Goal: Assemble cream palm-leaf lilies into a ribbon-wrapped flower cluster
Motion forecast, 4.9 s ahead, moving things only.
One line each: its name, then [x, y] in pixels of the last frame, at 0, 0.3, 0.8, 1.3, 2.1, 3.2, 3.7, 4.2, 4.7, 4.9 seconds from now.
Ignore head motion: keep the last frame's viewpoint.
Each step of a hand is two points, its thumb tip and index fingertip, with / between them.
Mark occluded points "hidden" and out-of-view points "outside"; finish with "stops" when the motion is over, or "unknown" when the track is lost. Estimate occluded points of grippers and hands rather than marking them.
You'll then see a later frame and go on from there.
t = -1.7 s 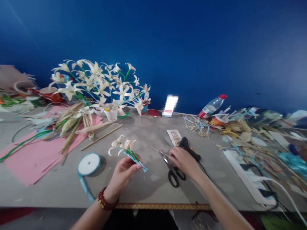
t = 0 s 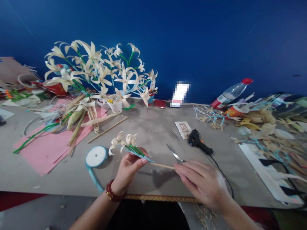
cream lily flower cluster: [130, 148] [130, 148] [130, 150] [129, 152] [130, 155] [128, 158] [129, 153] [130, 148] [136, 144] [136, 144]
thin wooden stick: [177, 169] [178, 169] [178, 170] [178, 170] [178, 173] [177, 194] [174, 208] [185, 181] [194, 162] [194, 164]
left hand: [146, 158]/[146, 156] [147, 161]/[146, 159] [147, 162]/[148, 161] [147, 163]/[149, 162] [149, 165]/[151, 164] [147, 168]/[150, 167] unknown
right hand: [183, 172]/[174, 167] [183, 171]/[174, 168] [182, 171]/[175, 170] [181, 171]/[176, 172] [178, 170]/[180, 181] [169, 183]/[169, 194] [168, 196]/[168, 212] unknown

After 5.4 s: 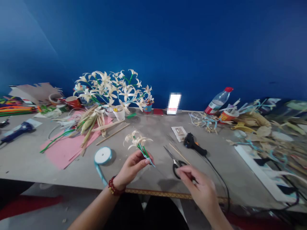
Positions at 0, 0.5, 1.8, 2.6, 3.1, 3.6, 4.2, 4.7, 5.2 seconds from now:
cream lily flower cluster: [141, 145] [146, 142] [150, 127] [150, 128] [150, 131] [150, 132] [140, 125] [142, 128] [142, 125]
left hand: [149, 160]/[152, 159] [151, 160]/[154, 158] [152, 140]/[152, 140] [149, 138]/[149, 140] [148, 138]/[148, 140] [148, 138]/[148, 140] [146, 135]/[145, 134] [148, 140]/[149, 139] [144, 139]/[145, 139]
right hand: [178, 171]/[177, 170] [162, 154]/[159, 147] [152, 134]/[153, 134] [150, 136]/[151, 138] [150, 139]/[150, 139] [150, 141]/[150, 141] [171, 129]/[170, 127] [148, 138]/[145, 132] [147, 130]/[146, 134]

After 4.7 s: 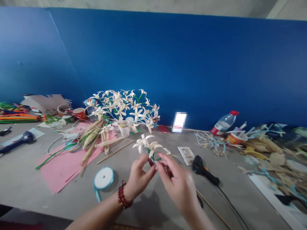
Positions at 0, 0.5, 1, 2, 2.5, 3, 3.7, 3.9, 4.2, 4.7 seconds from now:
cream lily flower cluster: [151, 151] [152, 148] [152, 146] [155, 153] [155, 160] [159, 160] [165, 159] [165, 159] [165, 158] [162, 158]
left hand: [157, 164]/[158, 164] [154, 164]/[154, 164] [157, 164]/[156, 166] [158, 166]/[156, 167] [160, 169]/[154, 173] [158, 169]/[158, 166] [166, 166]/[164, 164] [165, 166]/[163, 164] [165, 166]/[161, 162] [163, 161]/[159, 157]
right hand: [158, 164]/[155, 156] [158, 156]/[156, 159] [159, 156]/[157, 158] [162, 168]/[158, 166] [159, 171]/[154, 168] unknown

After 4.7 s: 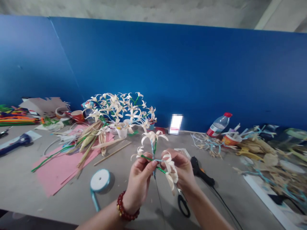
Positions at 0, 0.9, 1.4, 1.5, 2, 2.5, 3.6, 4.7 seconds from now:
cream lily flower cluster: [155, 158] [158, 157] [159, 158] [161, 158] [162, 157] [166, 157] [160, 152] [162, 151]
left hand: [156, 161]/[153, 157] [161, 164]/[158, 163] [161, 173]/[157, 168] [152, 168]/[152, 164] [162, 150]/[158, 148] [161, 153]/[158, 151] [151, 149]/[150, 143] [163, 155]/[160, 155]
right hand: [162, 164]/[166, 163] [162, 154]/[160, 154] [159, 158]/[162, 155] [161, 157]/[163, 154] [160, 158]/[162, 155] [163, 159]/[162, 154] [161, 152]/[162, 150] [164, 150]/[165, 146]

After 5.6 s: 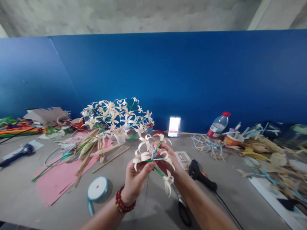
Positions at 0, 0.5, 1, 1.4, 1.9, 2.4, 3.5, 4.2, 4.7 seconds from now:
cream lily flower cluster: [153, 157] [153, 156] [150, 153] [149, 152] [149, 152] [148, 153] [149, 151] [143, 145] [142, 147]
left hand: [153, 162]/[152, 157] [154, 161]/[153, 157] [149, 158]/[149, 153] [148, 157]/[148, 155] [148, 156]/[149, 157] [148, 157]/[149, 158] [149, 157]/[151, 156] [143, 151]/[142, 149] [141, 155]/[142, 153]
right hand: [156, 150]/[156, 149] [157, 150]/[158, 149] [155, 151]/[155, 151] [153, 157]/[153, 153] [151, 156]/[151, 155] [153, 159]/[151, 160] [152, 155]/[152, 155] [144, 159]/[146, 155] [145, 159]/[147, 160]

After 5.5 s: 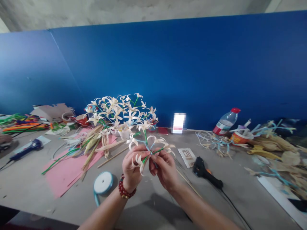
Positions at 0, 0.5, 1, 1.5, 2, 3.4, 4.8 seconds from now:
left hand: [148, 157]/[149, 154] [144, 150]/[143, 146] [142, 145]/[140, 143] [142, 146]/[139, 145] [140, 142]/[139, 140] [144, 146]/[143, 142] [152, 154]/[151, 150]
right hand: [151, 154]/[153, 159] [152, 153]/[154, 156] [150, 156]/[153, 159] [149, 155]/[152, 159] [150, 153]/[153, 156] [151, 153]/[152, 156] [154, 151]/[157, 148]

